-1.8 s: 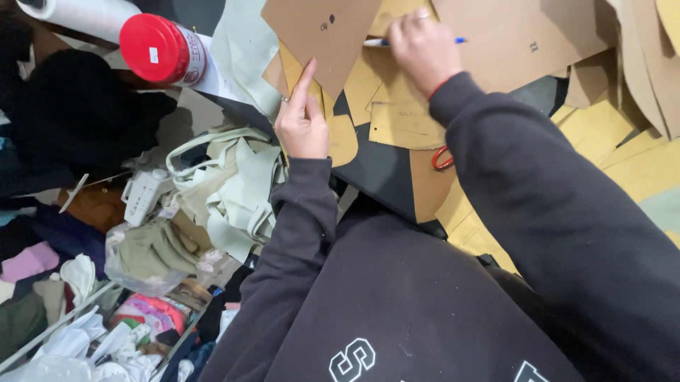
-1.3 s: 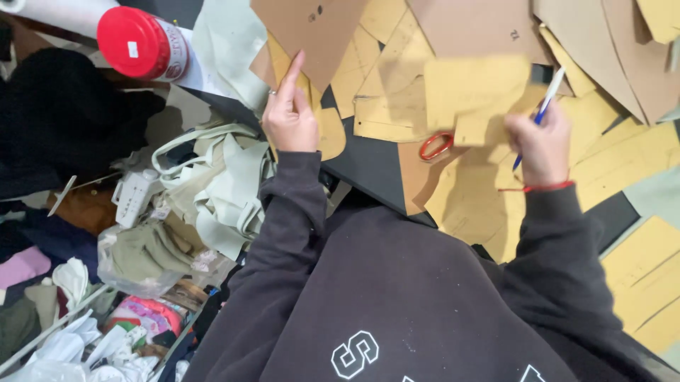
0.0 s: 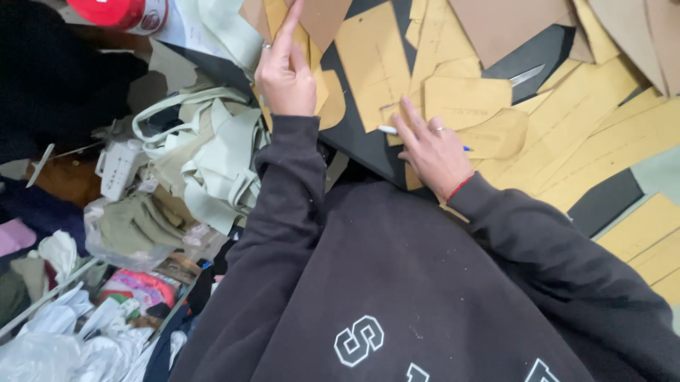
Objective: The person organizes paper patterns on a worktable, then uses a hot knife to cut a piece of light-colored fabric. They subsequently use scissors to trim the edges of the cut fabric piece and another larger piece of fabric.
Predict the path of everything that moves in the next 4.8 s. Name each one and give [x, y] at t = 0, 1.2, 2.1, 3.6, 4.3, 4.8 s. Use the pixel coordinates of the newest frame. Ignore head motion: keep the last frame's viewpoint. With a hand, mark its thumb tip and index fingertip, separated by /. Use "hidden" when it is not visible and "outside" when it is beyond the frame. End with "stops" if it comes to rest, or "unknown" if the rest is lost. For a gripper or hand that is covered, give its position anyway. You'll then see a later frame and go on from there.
blue and white pen: [425, 139] [376, 133] [675, 256] [608, 198] outside outside
bunch of brown and yellow paper patterns: [306, 19] [326, 12] outside stops
small yellow pattern with a rounded corner: [467, 101] [467, 101] [453, 50] [468, 48] stops
small curved yellow pattern: [374, 64] [377, 73] outside [659, 187] outside outside
left hand: [291, 47]/[292, 6] [297, 50]/[311, 12] [428, 95]/[421, 53] [548, 171]/[551, 153] [541, 168]/[547, 149] [542, 170]/[544, 153]
right hand: [403, 159]/[396, 117] [370, 132]/[369, 121] [655, 245]/[679, 237] [595, 196]/[594, 189] outside outside

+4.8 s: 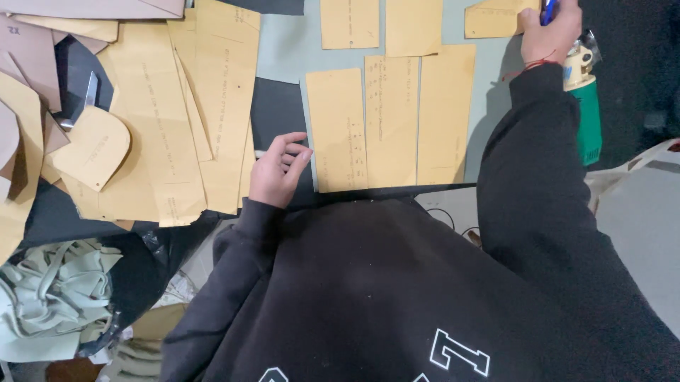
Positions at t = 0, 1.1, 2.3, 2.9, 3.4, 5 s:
blue and white pen: [548, 11] [487, 128] [436, 121] [338, 138] [329, 138] [315, 65]
small curved yellow pattern: [499, 18] [383, 94] stops
pale green fabric sheet with a long tail: [452, 48] [452, 48] [452, 48] [452, 48] [452, 48] [403, 70]
left hand: [308, 152]/[301, 136] [249, 183]/[242, 198] [288, 62]/[265, 23] [289, 84]/[274, 59] [307, 74]/[302, 50] unknown
right hand: [529, 9]/outside [488, 109]/[490, 101] [424, 98]/[424, 87] [327, 133]/[319, 110] [316, 134]/[310, 113] [305, 60]/[306, 58]

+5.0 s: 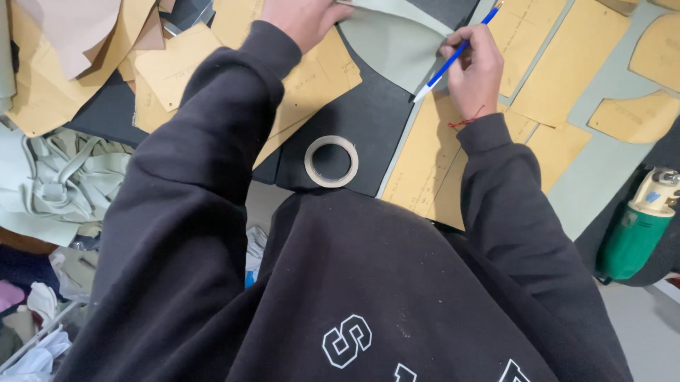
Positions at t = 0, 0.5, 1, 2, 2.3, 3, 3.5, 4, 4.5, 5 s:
blue and white pen: [457, 53] [464, 48] [432, 89] [632, 120] [627, 148] [484, 118] [433, 128] outside outside [514, 6]
pale green fabric sheet with a long tail: [521, 101] [523, 104] [572, 96] stops
right hand: [449, 44]/[455, 43] [460, 38]/[465, 36] [424, 82]/[434, 72] [631, 111]/[651, 108] [630, 121]/[631, 108] [412, 120]/[422, 120] [384, 105]/[384, 103] outside outside outside

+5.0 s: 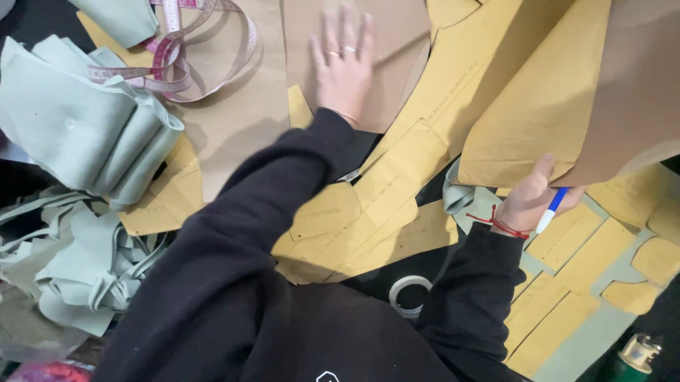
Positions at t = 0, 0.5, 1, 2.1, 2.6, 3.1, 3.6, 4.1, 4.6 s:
blue and white pen: [554, 206] [538, 209] [534, 212] [543, 214] [532, 209] [530, 207] stops
stack of large yellow and brown patterns: [574, 95] [560, 107] [575, 103] [624, 105] [626, 94] [653, 93] [653, 98] [663, 91] [637, 96]
long curved yellow pattern: [446, 90] [446, 90] [473, 75] [539, 56] [488, 86] [506, 69] [506, 69] [497, 61] [489, 52]
bunch of flat brown patterns: [367, 58] [342, 72] [342, 72] [342, 72] [358, 13] outside outside outside hidden
left hand: [352, 54]/[362, 11] [434, 79]/[423, 41] [452, 8]/outside [465, 35]/outside [451, 69]/[454, 52] [372, 5]/outside outside unknown
right hand: [550, 159]/[579, 141] [537, 160]/[566, 152] [538, 164]/[571, 152] [548, 166]/[586, 155] [545, 162]/[583, 149] stops

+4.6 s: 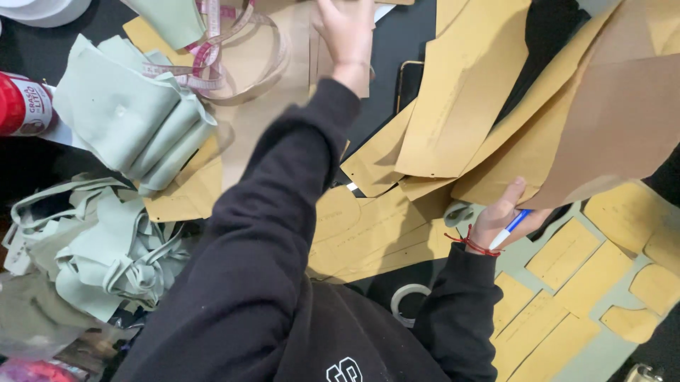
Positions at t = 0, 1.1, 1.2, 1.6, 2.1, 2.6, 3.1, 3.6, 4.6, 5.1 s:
blue and white pen: [511, 227] [477, 241] outside outside outside outside outside outside outside [443, 380]
stack of large yellow and brown patterns: [590, 127] [464, 85] [459, 313] stops
narrow yellow pattern piece: hidden [319, 125] [362, 210] outside outside outside outside hidden hidden hidden
right hand: [523, 184]/[558, 174] [408, 154]/[441, 117] [392, 227]/[419, 183] outside outside outside outside outside outside [450, 330]/[454, 319]

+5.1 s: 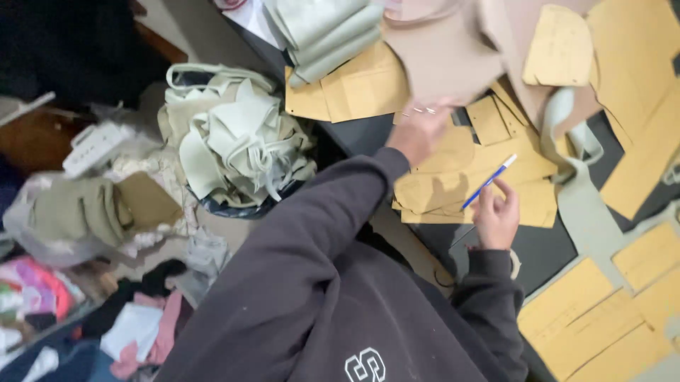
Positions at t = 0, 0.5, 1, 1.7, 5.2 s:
blue and white pen: [489, 181] [521, 164] stops
bunch of brown and yellow paper patterns: [436, 53] [436, 53] [436, 53] [436, 53] [550, 39]
folded pale green fabric: [324, 32] [364, 6] [354, 7] [336, 8] [336, 8]
yellow pattern with a rounded end: [308, 99] [308, 99] [308, 99] [370, 99] [371, 89]
left hand: [442, 131]/[456, 107] [363, 42]/outside unknown
right hand: [489, 187]/[498, 181] [535, 142]/[543, 133] [449, 127]/[448, 109] [478, 65]/[473, 41] unknown

